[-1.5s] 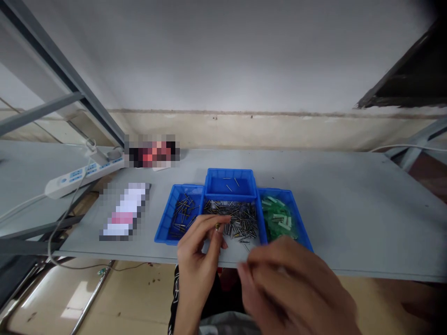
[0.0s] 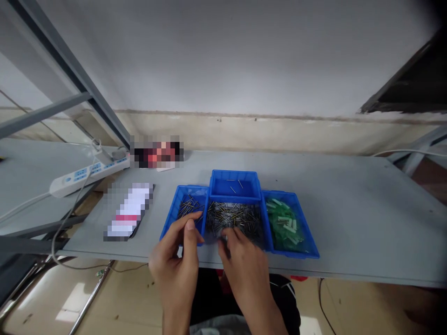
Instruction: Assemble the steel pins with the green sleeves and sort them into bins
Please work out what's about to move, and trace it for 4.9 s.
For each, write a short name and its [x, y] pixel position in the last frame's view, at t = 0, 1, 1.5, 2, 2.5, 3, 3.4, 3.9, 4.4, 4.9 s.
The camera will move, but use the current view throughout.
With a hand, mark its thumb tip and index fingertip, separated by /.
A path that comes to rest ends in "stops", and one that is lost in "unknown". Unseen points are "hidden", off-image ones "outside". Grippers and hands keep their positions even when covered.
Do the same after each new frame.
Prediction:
steel pin: hidden [222, 226] [224, 222] [229, 226] [241, 224] [234, 223] hidden hidden hidden hidden
left hand: [191, 220]/[198, 217] [191, 216]/[199, 216] [197, 217]/[205, 217] [232, 229]/[238, 227] [240, 227]/[251, 225] [231, 227]/[238, 220] [184, 217]/[182, 209] [200, 218]/[205, 216] [204, 221]/[210, 219] [207, 220]/[212, 217]
right hand: [224, 240]/[222, 242] [228, 226]/[226, 233] [232, 224]/[228, 231] [239, 232]/[231, 235] [252, 228]/[248, 215] [263, 228]/[257, 220] [244, 230]/[240, 227] [237, 233]/[234, 237] [235, 231]/[232, 233] [236, 233]/[233, 231]

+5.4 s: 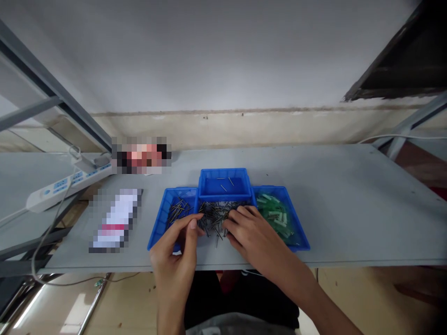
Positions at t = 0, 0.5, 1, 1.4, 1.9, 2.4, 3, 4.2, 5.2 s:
steel pin: hidden hidden hidden [220, 233] [231, 234] [228, 234] [226, 230] [224, 232] [247, 180]
left hand: [194, 222]/[200, 217] [184, 224]/[189, 220] [180, 225]/[188, 222] [208, 234]/[217, 225] [229, 239]/[239, 232] [226, 233]/[227, 241] [219, 234]/[225, 231] [184, 238]/[186, 232] [167, 236]/[171, 234]
right hand: [228, 231]/[225, 231] [218, 245]/[218, 244] [217, 240]/[217, 244] [229, 234]/[225, 241] [242, 238]/[235, 237] [237, 239]/[225, 231] [236, 238]/[227, 224] [225, 238]/[223, 239] [245, 185]/[241, 183]

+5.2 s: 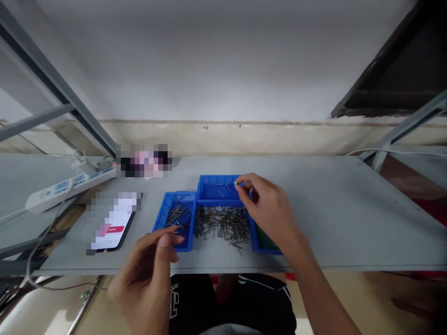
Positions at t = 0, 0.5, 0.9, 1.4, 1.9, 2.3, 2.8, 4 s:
steel pin: hidden hidden hidden [216, 215] [235, 229] [235, 230] [229, 191] hidden
left hand: [168, 233]/[172, 231] [151, 239]/[162, 245] [155, 234]/[166, 239] [206, 229]/[203, 219] [229, 230]/[236, 231] [227, 232]/[235, 231] [148, 230]/[153, 234] [142, 230]/[145, 232]
right hand: [240, 189]/[237, 187] [181, 225]/[178, 227] [174, 232]/[173, 230] [219, 220]/[215, 221] [241, 232]/[236, 229] [240, 234]/[236, 233] [228, 194]/[224, 192] [171, 224]/[171, 225]

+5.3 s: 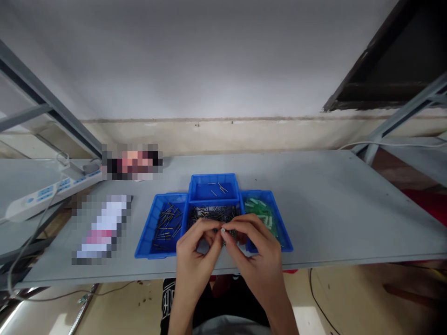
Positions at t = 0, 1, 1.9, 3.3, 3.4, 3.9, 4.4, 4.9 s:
left hand: [220, 231]/[225, 231] [175, 235]/[187, 239] [181, 231]/[195, 237] [215, 237]/[221, 233] [218, 238]/[225, 236] [216, 236]/[224, 235] [218, 235]/[223, 237] [206, 238]/[196, 214]
right hand: [230, 233]/[224, 231] [216, 224]/[212, 222] [218, 231]/[218, 231] [229, 235]/[227, 236] [230, 239]/[228, 241] [225, 235]/[220, 235] [225, 238]/[219, 238] [228, 228]/[221, 227]

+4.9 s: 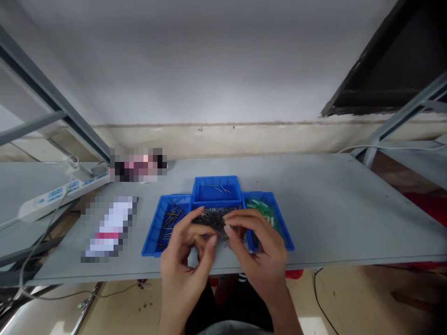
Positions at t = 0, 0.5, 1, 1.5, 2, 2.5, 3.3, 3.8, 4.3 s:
steel pin: hidden hidden hidden hidden [221, 248] [222, 271] [214, 247] [224, 248] [215, 231]
left hand: [210, 235]/[200, 213] [166, 242]/[173, 233] [185, 237]/[195, 233] [184, 235]/[195, 234] [182, 233]/[193, 233] [183, 227]/[192, 229] [183, 227]/[195, 231] [198, 230]/[208, 229] [213, 231]/[218, 234]
right hand: [231, 225]/[224, 224] [221, 226]/[219, 226] [232, 245]/[232, 248] [226, 238]/[226, 243] [221, 233]/[221, 239] [226, 276]/[222, 278] [219, 251]/[212, 251] [229, 249]/[224, 249] [221, 234]/[216, 235]

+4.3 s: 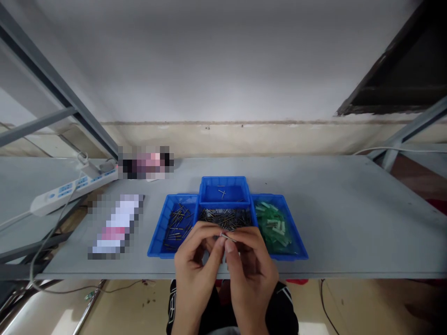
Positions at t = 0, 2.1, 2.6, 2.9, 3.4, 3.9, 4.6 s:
steel pin: [226, 236] [217, 238] [216, 237] [223, 239] [228, 235] [229, 234] hidden
left hand: [223, 236]/[228, 239] [219, 236]/[225, 237] [219, 235]/[225, 237] [225, 236]/[233, 236] [230, 235]/[240, 227] [228, 233]/[238, 220] [181, 237]/[194, 243]

